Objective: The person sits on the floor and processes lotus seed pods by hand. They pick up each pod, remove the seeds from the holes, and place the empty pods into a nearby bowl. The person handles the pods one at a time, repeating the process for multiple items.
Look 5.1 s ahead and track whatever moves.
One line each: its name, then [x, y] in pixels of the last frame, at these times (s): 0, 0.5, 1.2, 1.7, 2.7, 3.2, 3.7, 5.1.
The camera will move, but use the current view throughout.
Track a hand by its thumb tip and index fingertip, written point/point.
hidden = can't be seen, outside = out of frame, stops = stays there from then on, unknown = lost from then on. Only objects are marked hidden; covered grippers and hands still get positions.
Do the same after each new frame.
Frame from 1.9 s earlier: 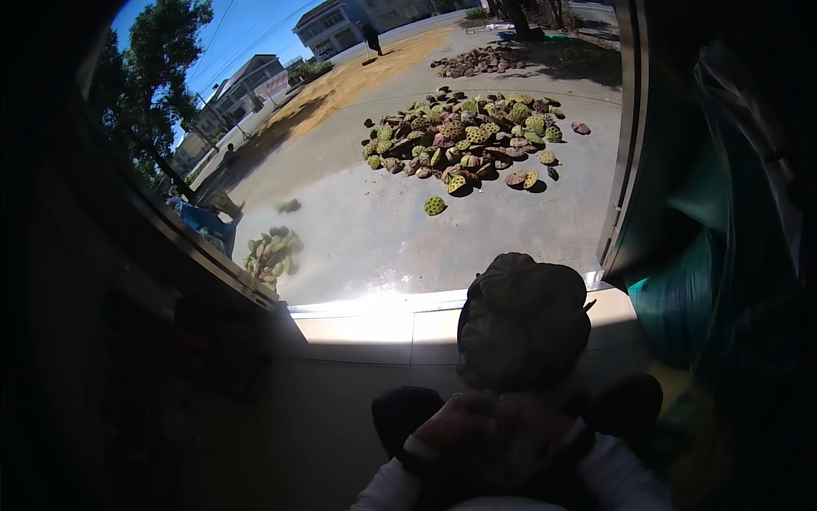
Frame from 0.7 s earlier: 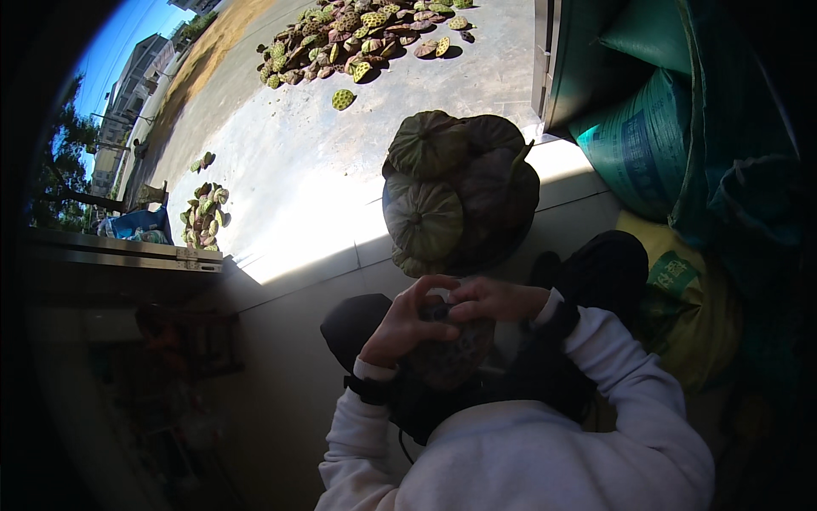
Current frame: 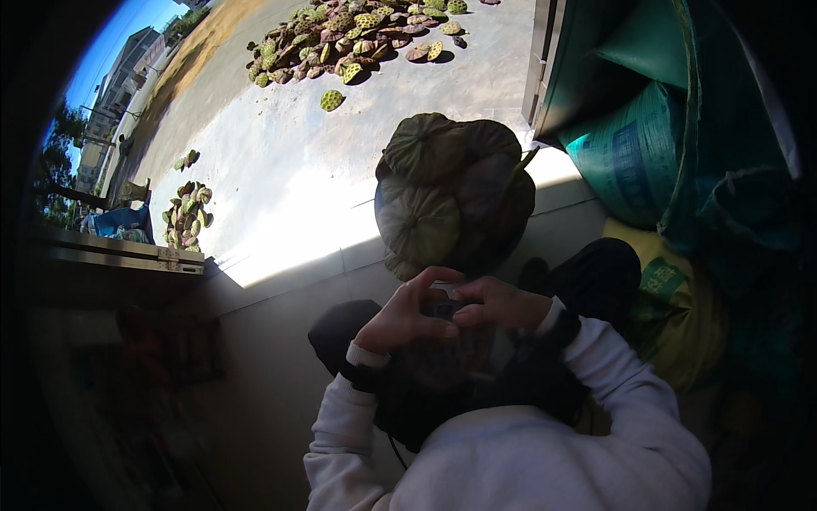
purple-brown lotus seed pod: [447, 342] [439, 325] [452, 321] [453, 327] [447, 326] [447, 333] [430, 316] [450, 325]
left hand: [457, 334]/[461, 278] [446, 314]/[438, 269] [453, 318]/[442, 280] [455, 316]/[445, 283] [443, 314]/[434, 286] [445, 311]/[437, 280] [426, 310]/[413, 287] [457, 322]/[444, 289]
right hand: [455, 321]/[449, 322] [500, 259]/[487, 263] [519, 244]/[505, 237] [462, 286]/[466, 293] [455, 286]/[461, 293] [451, 299]/[448, 308] [462, 285]/[454, 294] [463, 286]/[464, 294]

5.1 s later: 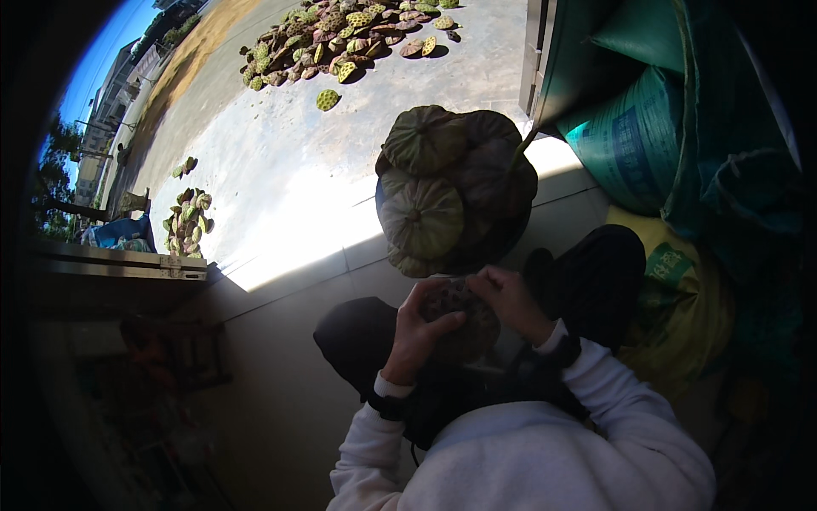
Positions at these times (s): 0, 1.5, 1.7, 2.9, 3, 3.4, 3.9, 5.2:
left hand: [464, 316]/[450, 283] [436, 289]/[432, 280] [444, 293]/[442, 284] [442, 290]/[444, 287] [444, 291]/[444, 288] [450, 295]/[454, 293] [433, 287]/[438, 285] [453, 311]/[446, 284]
right hand: [469, 278]/[471, 287] [469, 272]/[480, 264] [454, 283]/[472, 276] [449, 297]/[465, 300] [448, 299]/[466, 302] [454, 301]/[479, 308] [515, 223]/[512, 211] [473, 281]/[456, 282]

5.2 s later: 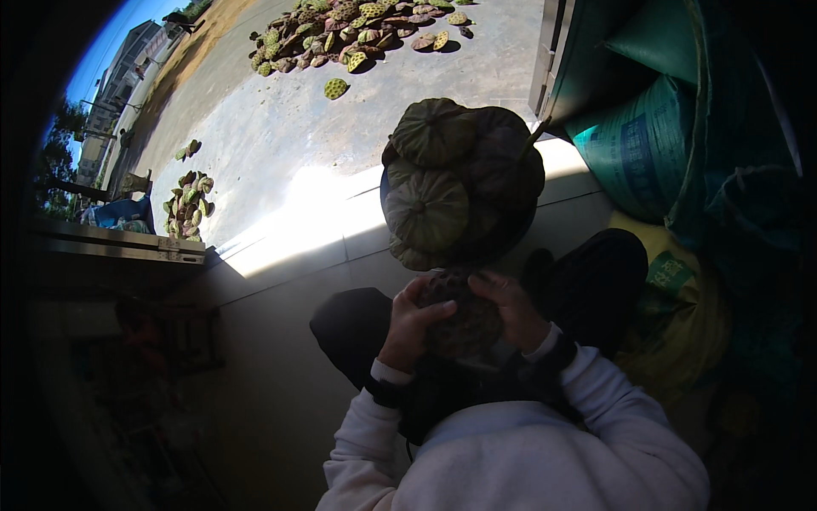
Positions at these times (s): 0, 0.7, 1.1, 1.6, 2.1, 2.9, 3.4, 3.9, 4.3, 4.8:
purple-brown lotus seed pod: [460, 313] [468, 330] [452, 301] [456, 316] [458, 311] [460, 310] [457, 318] [456, 315] [444, 304] [400, 306]
left hand: [454, 306]/[448, 278] [462, 312]/[447, 269] [443, 289]/[423, 261] [447, 291]/[440, 270] [454, 293]/[439, 267] [447, 292]/[435, 272] [449, 293]/[437, 277] [436, 291]/[425, 276] [425, 293]/[410, 279] [374, 301]/[370, 284]
right hand: [475, 277]/[458, 277] [465, 279]/[447, 292] [470, 274]/[482, 268] [455, 295]/[473, 289] [455, 283]/[472, 286] [468, 278]/[472, 289] [452, 309]/[458, 305] [468, 304]/[461, 304] [503, 256]/[492, 257] [532, 224]/[525, 211]

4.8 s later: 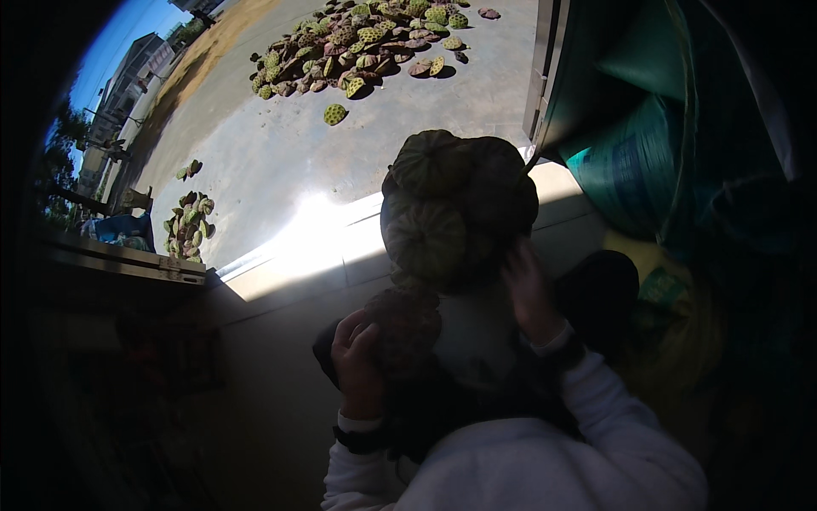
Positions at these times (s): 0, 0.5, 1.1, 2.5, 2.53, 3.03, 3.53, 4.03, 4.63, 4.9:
purple-brown lotus seed pod: [401, 332] [346, 28] hidden hidden hidden hidden hidden hidden hidden hidden
dark brown lotus seed pod: [500, 198] [500, 198] [509, 193] [379, 240] [389, 257] [407, 351] [422, 351] [420, 341] [439, 352] [439, 349]
left hand: [376, 328]/[372, 311] [305, 155]/[296, 123] [501, 172]/[499, 167] [329, 223]/[345, 205] [348, 243]/[352, 224] [411, 357]/[393, 324] [421, 342]/[416, 322] [421, 333]/[412, 314] [440, 344]/[436, 324] [439, 339]/[436, 317]
right hand: [527, 250]/[520, 238] [541, 251]/[535, 240] [537, 250]/[528, 238] [501, 239]/[475, 240] [500, 243]/[471, 248] [442, 325]/[436, 322] [441, 326]/[445, 338] [464, 317]/[449, 322] [451, 311]/[441, 326] [450, 300]/[446, 313]

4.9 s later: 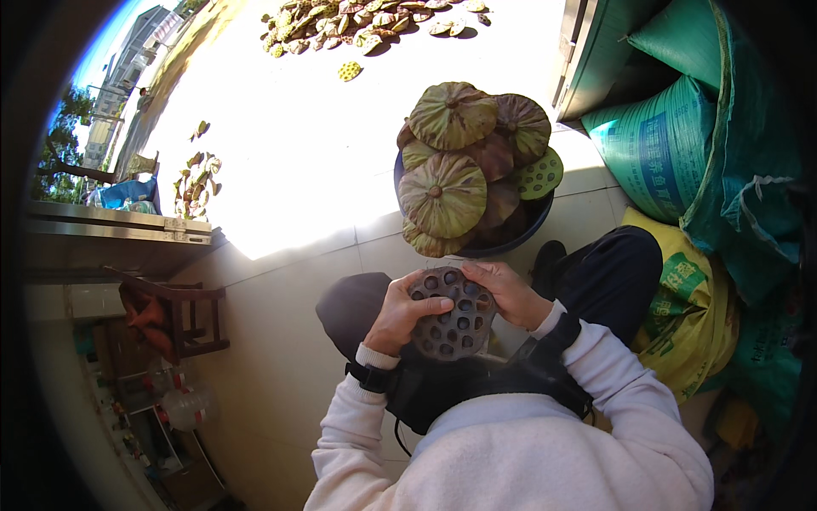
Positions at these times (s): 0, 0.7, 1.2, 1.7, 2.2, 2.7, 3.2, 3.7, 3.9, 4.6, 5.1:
dark brown lotus seed pod: [449, 313] [448, 298] [452, 310] [449, 301] [457, 297] [471, 305] [480, 303] [470, 302] [471, 313] [467, 311] [470, 304]
left hand: [451, 302]/[448, 278] [451, 288]/[444, 267] [446, 298]/[447, 278] [451, 288]/[448, 270] [455, 283]/[451, 265] [471, 292]/[465, 271] [477, 307]/[465, 284] [464, 297]/[458, 276] [466, 303]/[465, 284] [461, 299]/[458, 282] [468, 297]/[464, 276]
right hand: [465, 260]/[460, 275] [458, 275]/[470, 280] [452, 298]/[476, 294] [471, 262]/[474, 289] [529, 220]/[518, 224] [548, 217]/[533, 208] [488, 253]/[485, 267] [478, 268]/[494, 270] [471, 271]/[485, 277] [477, 274]/[488, 288] [491, 257]/[489, 276]

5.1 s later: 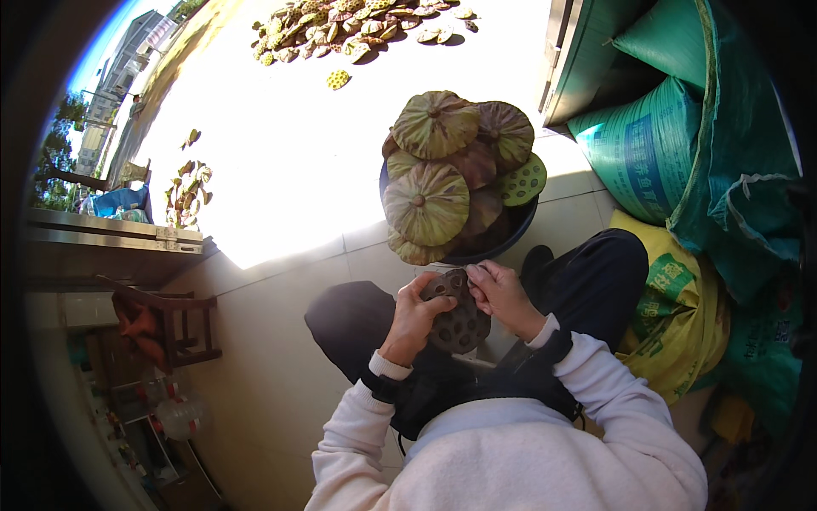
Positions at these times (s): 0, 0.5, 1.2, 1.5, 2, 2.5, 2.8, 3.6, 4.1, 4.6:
dark brown lotus seed pod: [456, 310] [457, 311] [460, 303] [460, 312] [462, 318] [457, 316] [453, 304] [459, 309] [462, 303] [470, 291]
left hand: [454, 303]/[449, 283] [455, 304]/[450, 283] [456, 307]/[449, 281] [451, 310]/[454, 284] [452, 301]/[453, 278] [449, 296]/[453, 280] [441, 287]/[439, 275] [452, 286]/[450, 276] [442, 279]/[441, 271] [460, 302]/[449, 279]
right hand: [475, 264]/[474, 283] [530, 226]/[517, 220] [468, 271]/[466, 275] [469, 268]/[457, 281] [467, 263]/[457, 280] [455, 282]/[467, 278] [484, 251]/[481, 272] [468, 264]/[470, 285] [542, 217]/[524, 214] [476, 261]/[480, 258]

